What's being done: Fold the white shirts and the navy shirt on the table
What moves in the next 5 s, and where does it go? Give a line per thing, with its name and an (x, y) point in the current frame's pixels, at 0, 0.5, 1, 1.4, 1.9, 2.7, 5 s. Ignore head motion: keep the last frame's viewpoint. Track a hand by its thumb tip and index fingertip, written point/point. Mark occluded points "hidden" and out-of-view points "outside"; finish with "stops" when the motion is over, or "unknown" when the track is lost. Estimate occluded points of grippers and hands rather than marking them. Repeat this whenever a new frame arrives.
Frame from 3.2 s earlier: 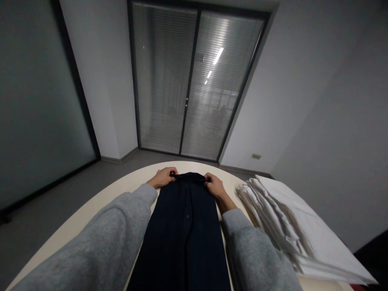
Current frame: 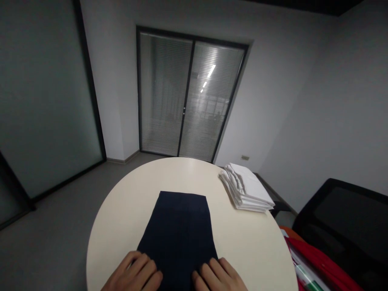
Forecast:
navy shirt: (179, 240) (182, 239) (186, 237) (186, 237) (186, 237) (186, 237) (180, 216)

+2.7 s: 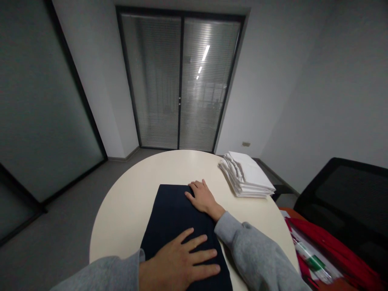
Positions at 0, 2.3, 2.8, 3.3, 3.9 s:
navy shirt: (181, 228) (177, 211) (180, 213) stops
left hand: (202, 287)/(222, 270) (164, 207)/(170, 201) (181, 203)/(184, 191) (177, 209)/(181, 195) (166, 202)/(168, 191)
right hand: (185, 192)/(188, 186) (189, 223)/(177, 214) (183, 231)/(177, 224) (177, 203)/(178, 191) (185, 196)/(192, 184)

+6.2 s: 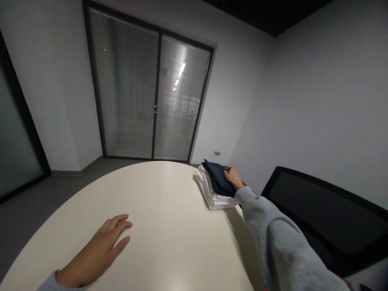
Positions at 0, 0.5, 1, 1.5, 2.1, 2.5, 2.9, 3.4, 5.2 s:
navy shirt: (219, 178) (219, 180) (221, 179) (221, 180) (220, 179) (221, 180) (221, 179) (181, 173) (201, 182)
right hand: (225, 170)/(228, 168) (210, 177)/(212, 172) (227, 177)/(229, 182) (225, 177)/(224, 180) (223, 175)/(224, 173) (223, 177)/(225, 174) (226, 177)/(226, 172) (192, 168)/(196, 163) (206, 176)/(204, 174)

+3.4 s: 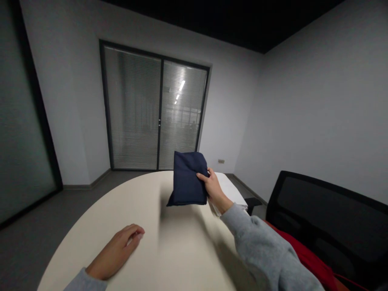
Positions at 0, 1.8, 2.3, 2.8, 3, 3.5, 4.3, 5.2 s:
navy shirt: (189, 179) (206, 188) (107, 206) (110, 202) (111, 199) (176, 214) (186, 212) (185, 229)
stack of folded white shirts: (227, 192) (209, 202) (107, 230) (106, 214) stops
right hand: (198, 174)/(201, 169) (211, 182)/(209, 180) (124, 195)/(133, 189) (154, 211)/(155, 207) (166, 212)/(166, 209) (188, 199)/(185, 196) (215, 206)/(218, 199) (195, 195)/(199, 189)

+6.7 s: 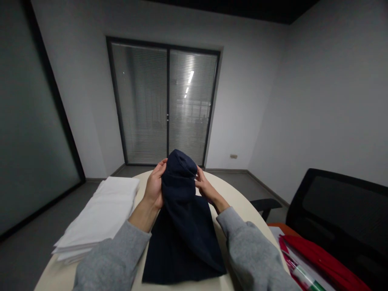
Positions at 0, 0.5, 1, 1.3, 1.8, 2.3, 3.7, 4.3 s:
navy shirt: (183, 220) (181, 202) (182, 201) (184, 208) (183, 206) (178, 248) hidden (190, 224)
left hand: (168, 163)/(168, 160) (147, 158)/(146, 154) (166, 148)/(159, 143) (201, 225)/(200, 206) (174, 210)/(177, 208) (174, 200)/(171, 196) unknown
right hand: (192, 184)/(190, 168) (197, 178)/(192, 172) (203, 169)/(201, 164) (200, 196)/(199, 189) (209, 212)/(208, 199) outside (203, 199)/(200, 192) (207, 197)/(204, 191)

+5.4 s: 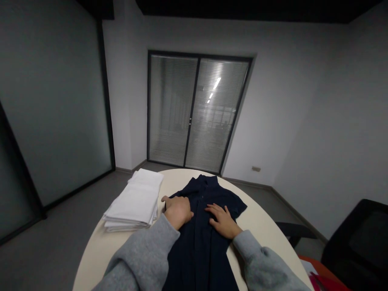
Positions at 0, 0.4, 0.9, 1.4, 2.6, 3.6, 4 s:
left hand: (193, 215)/(188, 207) (204, 213)/(198, 200) (193, 200)/(182, 192) (188, 179)/(181, 166) outside (209, 269)/(208, 259) (205, 205)/(197, 197)
right hand: (212, 221)/(205, 210) (215, 225)/(206, 214) (227, 216)/(220, 209) (247, 211)/(254, 209) outside/(191, 284) (192, 217)/(193, 206) (198, 218)/(195, 205)

